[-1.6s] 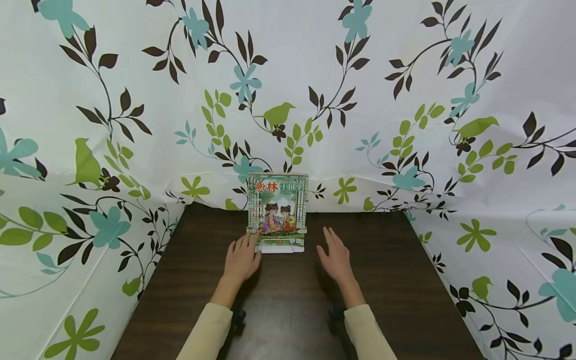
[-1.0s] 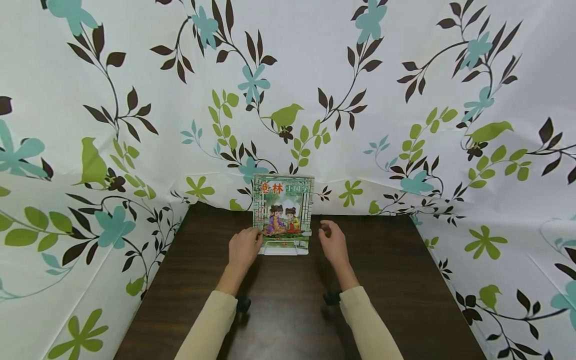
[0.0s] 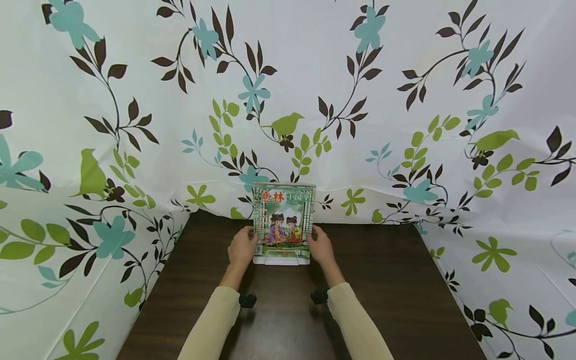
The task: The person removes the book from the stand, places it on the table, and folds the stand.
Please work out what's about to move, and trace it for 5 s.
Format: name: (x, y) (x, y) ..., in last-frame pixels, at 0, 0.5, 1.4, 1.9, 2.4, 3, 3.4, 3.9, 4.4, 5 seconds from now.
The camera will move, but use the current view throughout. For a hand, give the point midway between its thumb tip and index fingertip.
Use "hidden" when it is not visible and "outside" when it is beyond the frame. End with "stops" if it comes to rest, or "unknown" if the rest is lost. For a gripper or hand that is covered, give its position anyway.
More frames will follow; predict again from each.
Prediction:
green illustrated magazine: (284, 222) (284, 222) (283, 220) (284, 220) (285, 219) (286, 218) (286, 217) (286, 214) stops
left hand: (252, 233) (251, 233) (252, 231) (251, 231) (253, 230) (253, 229) (253, 228) (254, 224) stops
right hand: (308, 231) (308, 232) (308, 232) (310, 232) (312, 231) (312, 230) (312, 228) (313, 226) (313, 224) (313, 221)

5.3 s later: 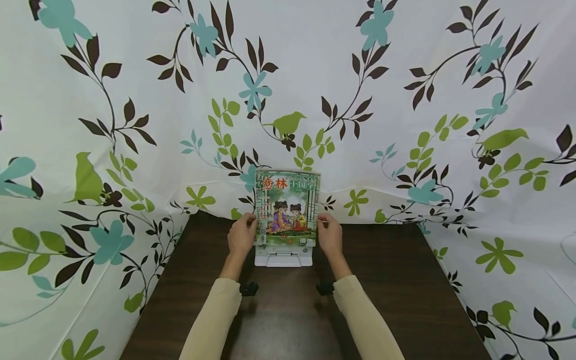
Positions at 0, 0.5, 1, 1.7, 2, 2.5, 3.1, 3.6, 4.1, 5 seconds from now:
green illustrated magazine: (287, 210) (288, 208) (289, 205) (295, 202) (299, 201) (310, 203) (330, 207) (339, 213) (351, 222) (368, 234)
left hand: (254, 220) (255, 218) (255, 217) (259, 213) (263, 213) (274, 212) (289, 212) (299, 216) (312, 223) (330, 233)
right hand: (315, 220) (316, 218) (318, 216) (323, 214) (327, 215) (338, 219) (354, 227) (365, 235) (377, 246) (396, 260)

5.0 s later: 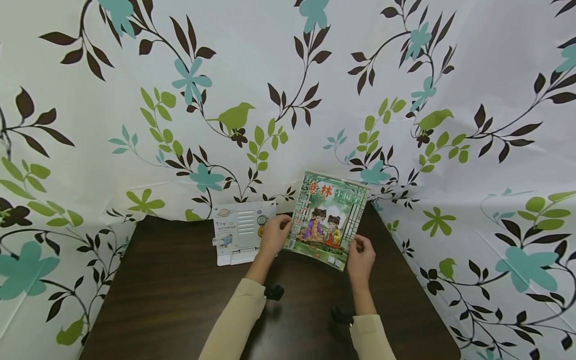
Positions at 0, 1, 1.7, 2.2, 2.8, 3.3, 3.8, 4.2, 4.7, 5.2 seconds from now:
green illustrated magazine: (327, 220) (333, 235) (332, 240) (331, 242) (330, 249) (330, 251) (331, 254) stops
left hand: (290, 224) (301, 238) (301, 241) (304, 243) (301, 249) (299, 252) stops
right hand: (354, 241) (362, 253) (362, 255) (362, 256) (362, 259) (361, 258) (360, 260) (361, 261) (361, 268) (360, 269)

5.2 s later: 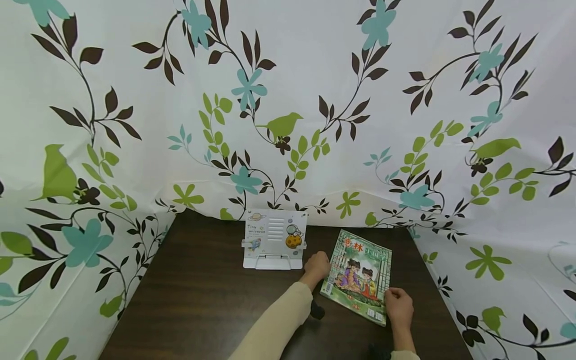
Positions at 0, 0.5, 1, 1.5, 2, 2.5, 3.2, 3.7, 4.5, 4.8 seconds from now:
left hand: (325, 269) (325, 270) (328, 273) (318, 255) (281, 220) (253, 208) (251, 210) (247, 208) (245, 213) (244, 215)
right hand: (390, 295) (390, 297) (392, 295) (395, 290) (391, 283) (354, 266) (296, 271) stops

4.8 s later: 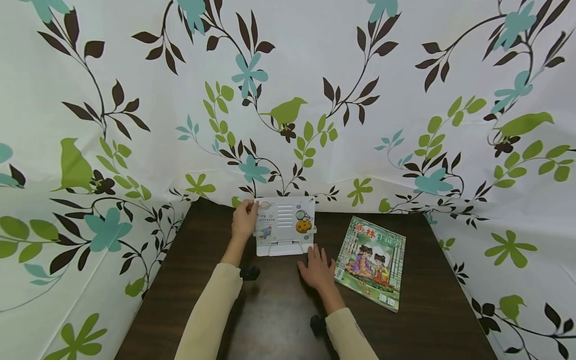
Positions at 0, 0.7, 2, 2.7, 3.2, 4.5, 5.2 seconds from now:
white folding book stand: (285, 225) (284, 228) (283, 233) (282, 234) (283, 238) (286, 243) (286, 244)
left hand: (253, 204) (251, 213) (250, 227) (252, 235) (256, 243) (269, 254) (273, 256)
right hand: (303, 257) (305, 254) (305, 247) (306, 243) (307, 241) (303, 238) (302, 237)

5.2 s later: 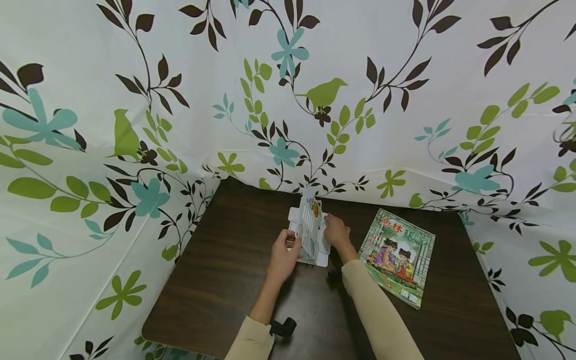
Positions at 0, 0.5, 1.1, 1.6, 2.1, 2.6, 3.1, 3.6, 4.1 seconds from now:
left hand: (298, 241) (298, 243) (301, 246) (291, 237) (299, 232) (300, 231) stops
right hand: (326, 225) (327, 226) (326, 221) (316, 201) (298, 204) (298, 206) (300, 206) (308, 204) (321, 205)

